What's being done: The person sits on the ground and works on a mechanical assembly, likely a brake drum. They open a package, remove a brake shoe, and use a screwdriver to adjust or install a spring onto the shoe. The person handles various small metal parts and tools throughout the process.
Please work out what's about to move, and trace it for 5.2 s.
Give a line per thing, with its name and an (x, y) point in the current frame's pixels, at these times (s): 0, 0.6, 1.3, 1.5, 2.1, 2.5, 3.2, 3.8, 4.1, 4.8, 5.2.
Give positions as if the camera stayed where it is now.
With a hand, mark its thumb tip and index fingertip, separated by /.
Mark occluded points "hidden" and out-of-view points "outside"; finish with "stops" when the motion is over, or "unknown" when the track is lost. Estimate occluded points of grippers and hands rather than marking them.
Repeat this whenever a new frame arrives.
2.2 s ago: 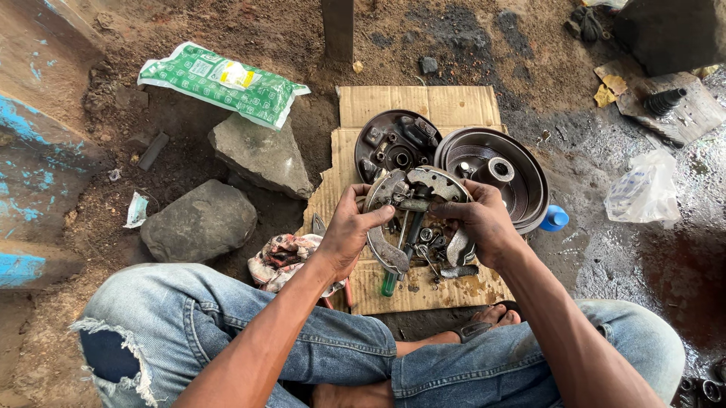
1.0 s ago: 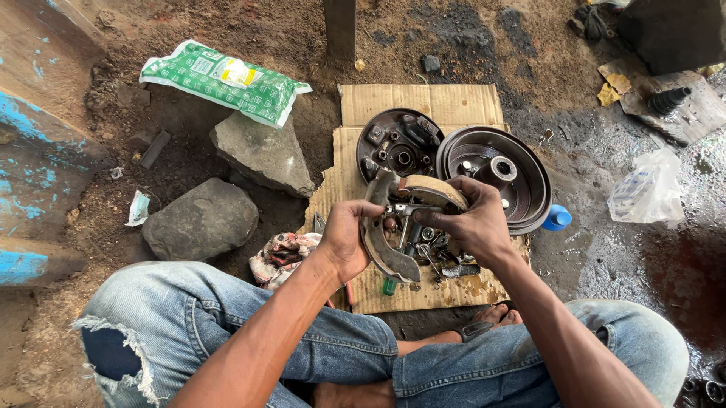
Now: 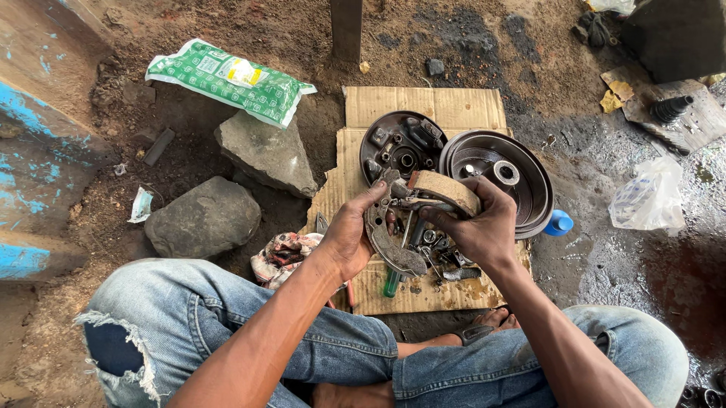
curved metal brake shoe: (379, 232) (381, 236) (354, 228) (356, 228) (336, 236) (357, 244) (372, 238) (383, 242) (386, 228) (380, 208) (379, 202)
curved brake shoe with tan lining: (456, 194) (457, 194) (452, 199) (454, 197) (415, 222) (412, 223) (406, 226) stops
metal brake adjuster strut with spring: (415, 203) (416, 202) (403, 200) (405, 200) (377, 218) (407, 220) (403, 207) hidden hidden (405, 209) hidden
left hand: (382, 186)/(394, 191) (392, 192)/(399, 197) (376, 192)/(372, 192) (378, 193)/(375, 190) (352, 212)/(350, 207) (387, 212)/(387, 205) (382, 192)/(397, 199) (388, 205)/(400, 212) (393, 215)/(397, 205) (390, 215)/(386, 205) (396, 207)/(386, 204)
right hand: (425, 213)/(443, 190) (426, 212)/(443, 190) (429, 206)/(433, 193) (433, 203)/(436, 192) (403, 230)/(423, 210) (402, 205)/(396, 201) (403, 214)/(399, 201) (398, 222)/(393, 211) (408, 220)/(401, 211) (403, 218)/(404, 198) (414, 204)/(404, 195)

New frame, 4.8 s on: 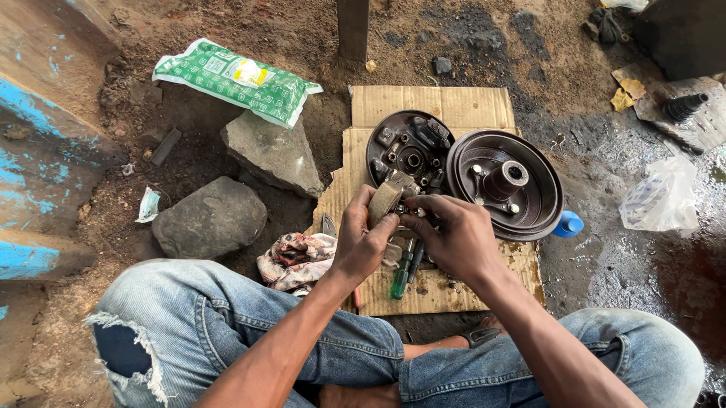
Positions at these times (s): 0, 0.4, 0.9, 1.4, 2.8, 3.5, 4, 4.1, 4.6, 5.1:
curved metal brake shoe: (385, 210) (384, 204) (387, 206) (380, 245) (378, 248) (383, 248) (379, 241) (379, 243) (367, 239) (370, 253)
left hand: (395, 217)/(391, 207) (401, 209)/(391, 206) (406, 208)/(394, 207) (401, 214)/(402, 213) (389, 195)/(394, 203) (387, 193)/(391, 222) (374, 183)/(397, 209) (377, 184)/(398, 210) (368, 184)/(392, 192) (380, 187)/(395, 216)
right hand: (408, 220)/(409, 200) (420, 206)/(409, 197) (426, 214)/(411, 193) (412, 217)/(411, 200) (420, 227)/(424, 204) (429, 218)/(427, 217) (415, 210)/(412, 199) (415, 212)/(412, 202) (408, 215)/(405, 203) (410, 220)/(408, 211)

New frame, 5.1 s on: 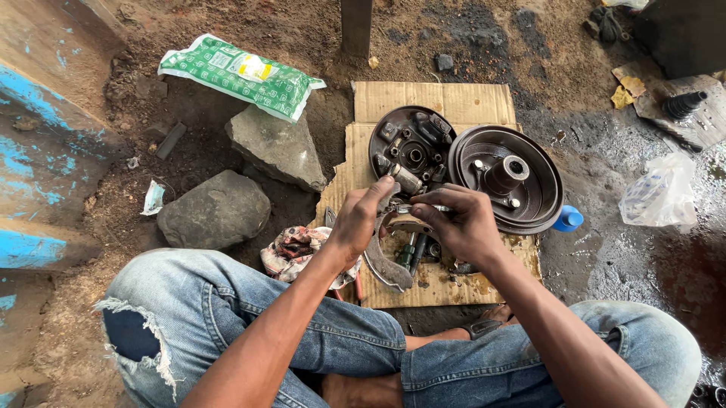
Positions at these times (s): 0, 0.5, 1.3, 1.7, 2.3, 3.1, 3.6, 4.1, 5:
curved metal brake shoe: (374, 244) (374, 244) (379, 244) (374, 239) (353, 234) (330, 215) (328, 214) (322, 210) (359, 243)
curved brake shoe with tan lining: (410, 222) (410, 222) (410, 222) (410, 222) (410, 222) (429, 220) (432, 216) (383, 243) (456, 187)
metal brake adjuster strut with spring: (417, 209) (416, 208) (422, 209) (413, 205) (402, 190) (363, 163) (363, 159) (354, 156) (399, 202)
left hand: (384, 178)/(399, 207) (386, 181)/(397, 204) (394, 182)/(402, 201) (379, 170)/(400, 194) (376, 183)/(374, 189) (332, 156)/(334, 165) (330, 155)/(334, 160) (323, 151)/(324, 160) (372, 189)/(377, 195)
right hand: (414, 210)/(412, 202) (413, 213)/(408, 204) (411, 211)/(409, 204) (407, 219)/(401, 198) (423, 207)/(422, 183) (442, 231)/(437, 207) (413, 237)/(425, 223) (403, 253)/(402, 238) (435, 196)/(442, 182)

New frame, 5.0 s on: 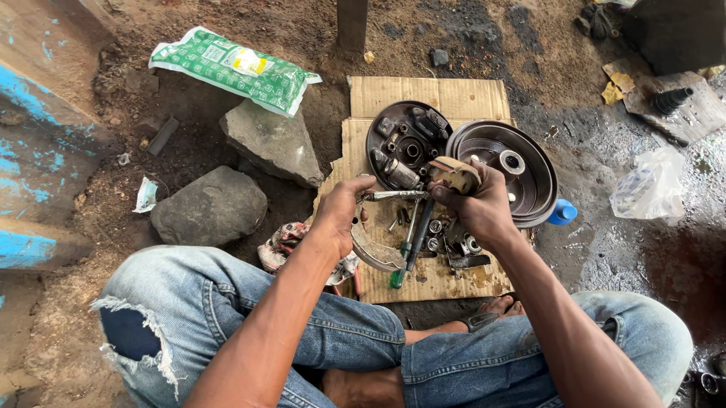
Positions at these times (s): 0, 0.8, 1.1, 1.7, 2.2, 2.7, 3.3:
curved metal brake shoe: (358, 236) (352, 238) (356, 239) (355, 235) (320, 207) (343, 228) (367, 245)
curved brake shoe with tan lining: (461, 176) (456, 176) (456, 183) (456, 181) (408, 212) (470, 179) (461, 181)
metal brake adjuster strut with spring: (398, 195) (402, 197) (405, 202) (397, 197) (345, 157) (389, 183) (422, 215)
left hand: (372, 181)/(376, 188) (376, 185)/(377, 186) (383, 190)/(384, 200) (373, 189)/(377, 191) (317, 162)/(319, 163) (362, 182)/(361, 187) (410, 213)/(397, 209)
right hand: (434, 189)/(441, 175) (435, 187)/(444, 181) (440, 190)/(447, 191) (433, 189)/(436, 184) (401, 232)/(402, 215) (440, 181)/(437, 180) (424, 203)/(426, 199)

